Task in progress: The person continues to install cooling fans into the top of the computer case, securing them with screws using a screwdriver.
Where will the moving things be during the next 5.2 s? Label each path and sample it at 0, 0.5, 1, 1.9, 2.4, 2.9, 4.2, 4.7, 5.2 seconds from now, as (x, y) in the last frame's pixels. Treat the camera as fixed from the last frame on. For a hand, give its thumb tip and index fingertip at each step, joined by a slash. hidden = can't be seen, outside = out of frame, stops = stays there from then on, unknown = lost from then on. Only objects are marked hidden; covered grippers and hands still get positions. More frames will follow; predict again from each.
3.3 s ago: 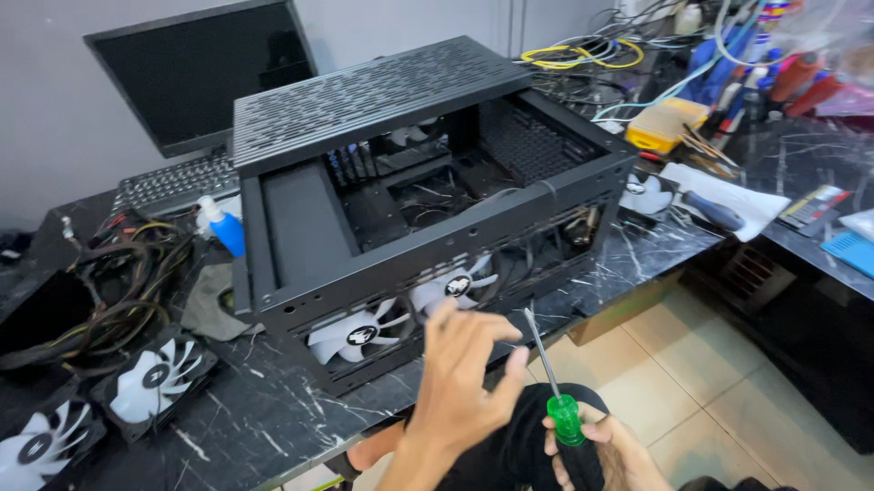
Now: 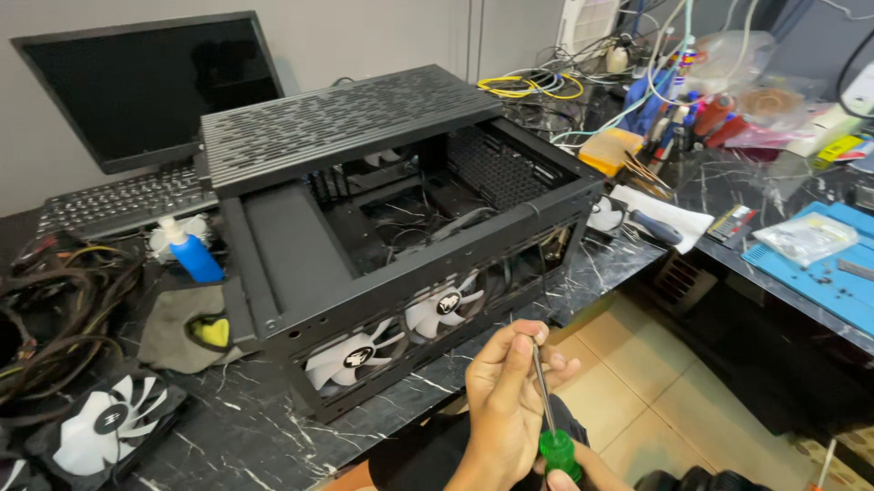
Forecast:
green and black handled screwdriver: (556, 445) hidden hidden (516, 415) (509, 412) (501, 408) (484, 412) (483, 410) (488, 401)
small metal screw: (534, 340) hidden hidden (432, 315) (427, 311) (421, 307) (411, 305) stops
left hand: (523, 348)/(539, 339) (452, 303)/(457, 308) (424, 262)/(434, 290) (439, 267)/(445, 286) (442, 277)/(443, 300) (425, 275)/(436, 296) (419, 260)/(421, 271) (434, 272)/(441, 298) (436, 273)/(438, 295)

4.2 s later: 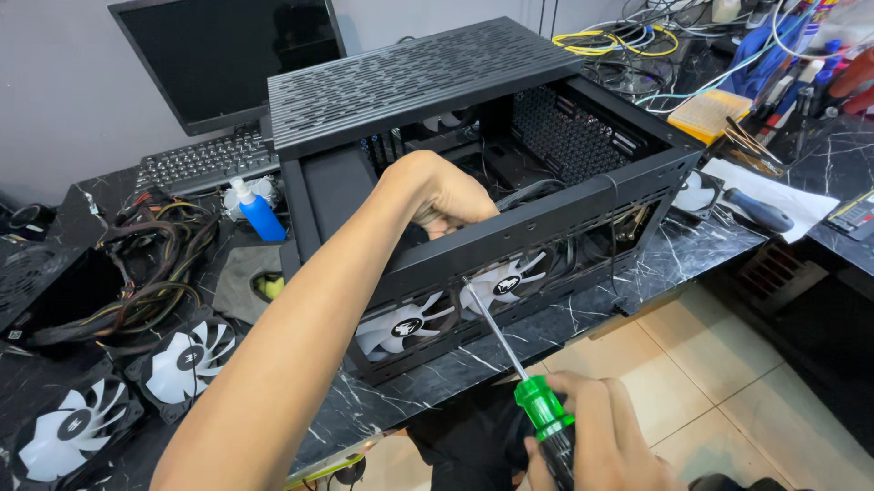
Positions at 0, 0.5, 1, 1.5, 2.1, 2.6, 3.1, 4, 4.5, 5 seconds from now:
green and black handled screwdriver: (538, 400) (537, 398) (543, 390) (542, 393) (542, 388) (540, 386) (549, 381) (534, 393) (537, 391) (543, 399)
left hand: (477, 233)/(479, 246) (492, 247)/(498, 275) (494, 248)/(495, 271) (489, 243)/(501, 274) (492, 251)/(505, 277) (487, 250)/(496, 273) (491, 251)/(502, 275) (486, 243)/(484, 238) (488, 241)/(487, 253) (489, 237)/(491, 262)
right hand: (536, 453)/(543, 399) (525, 430)/(546, 381) (535, 417)/(561, 398) (541, 420)/(559, 397) (582, 409)/(563, 403) (566, 414)/(564, 385) (561, 433)/(581, 396) (555, 432)/(548, 443) (537, 450)/(569, 404) (565, 458)/(540, 454)

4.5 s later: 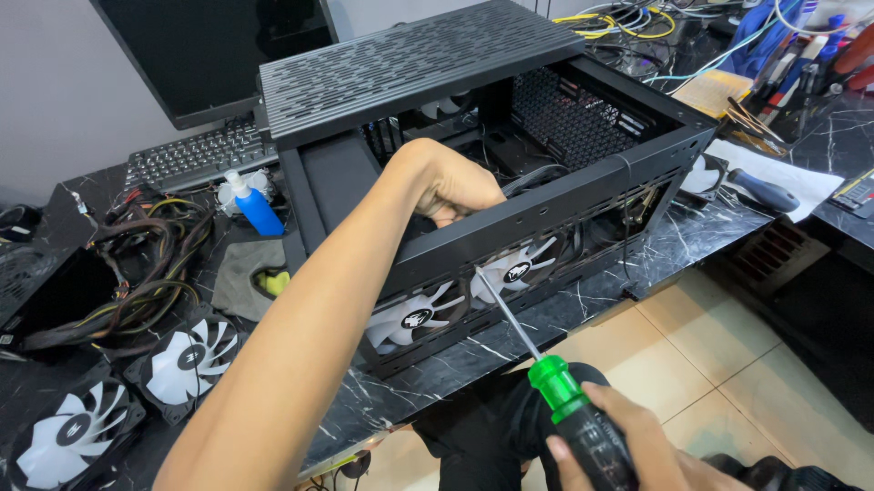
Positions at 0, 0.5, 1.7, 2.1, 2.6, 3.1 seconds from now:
green and black handled screwdriver: (553, 379) (558, 387) (616, 382) (621, 380) stops
left hand: (496, 229)/(495, 241) (498, 223)/(500, 250) (574, 235)/(558, 260) (575, 219)/(535, 269) (566, 231)/(538, 256) (555, 236)/(545, 251)
right hand: (557, 439)/(587, 391) (583, 446)/(556, 442) (624, 431)/(630, 399) (624, 428)/(633, 399) (619, 426)/(637, 395) (637, 432)/(633, 398)

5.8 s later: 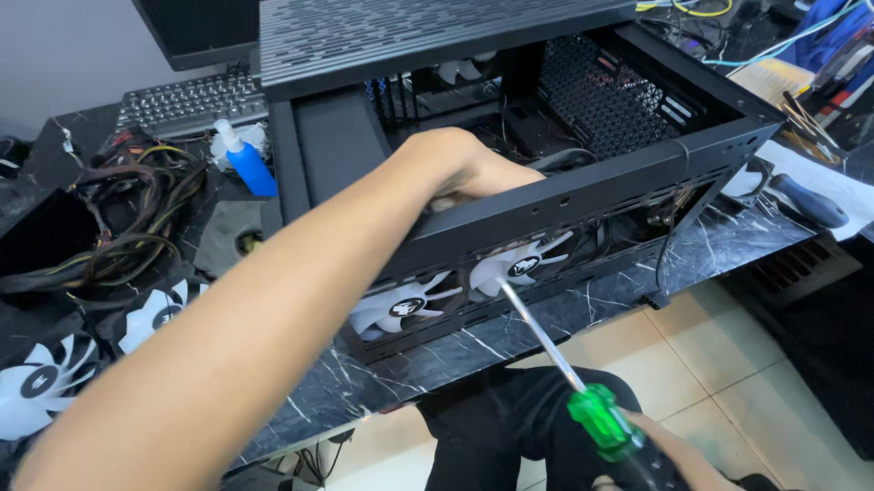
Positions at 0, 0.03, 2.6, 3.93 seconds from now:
green and black handled screwdriver: (597, 412) (588, 410) hidden (629, 397)
left hand: (555, 222)/(523, 261) (555, 217)/(517, 252) (586, 201)/(547, 242) (577, 222)/(547, 254)
right hand: (663, 471)/(662, 416) (643, 476)/(647, 414) unknown

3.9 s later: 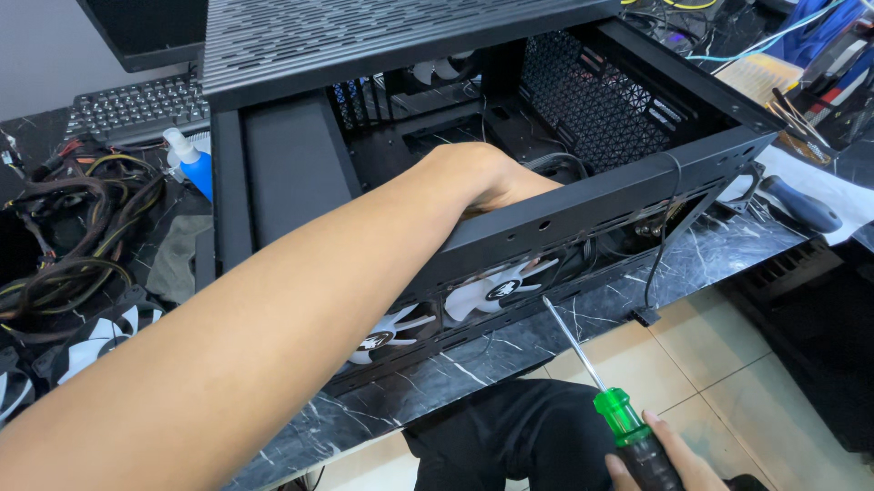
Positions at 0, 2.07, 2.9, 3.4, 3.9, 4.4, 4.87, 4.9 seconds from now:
green and black handled screwdriver: (617, 411) hidden (598, 413) (633, 432) (606, 410) (602, 415) stops
left hand: (558, 238)/(526, 273) (547, 242)/(521, 270) (558, 226)/(520, 269) (564, 251)/(534, 277) (592, 244)/(543, 269) stops

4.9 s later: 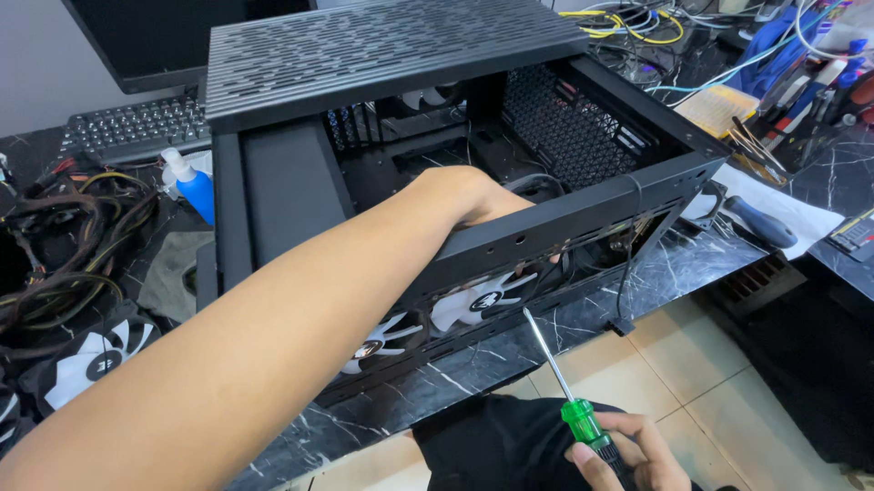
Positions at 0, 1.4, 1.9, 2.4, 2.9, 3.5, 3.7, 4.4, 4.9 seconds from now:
green and black handled screwdriver: (580, 419) (583, 422) (578, 418) (578, 423) (560, 442) (586, 423) (582, 427) (584, 423) (585, 417)
left hand: (562, 256)/(518, 279) (569, 263)/(525, 286) stops
right hand: (570, 446)/(587, 428) (557, 442)/(590, 428) (550, 447)/(583, 437) (556, 454)/(587, 443) (562, 456)/(548, 444) (566, 453)/(596, 434) (564, 458)/(594, 433) (567, 448)/(601, 425) (570, 447)/(592, 438)

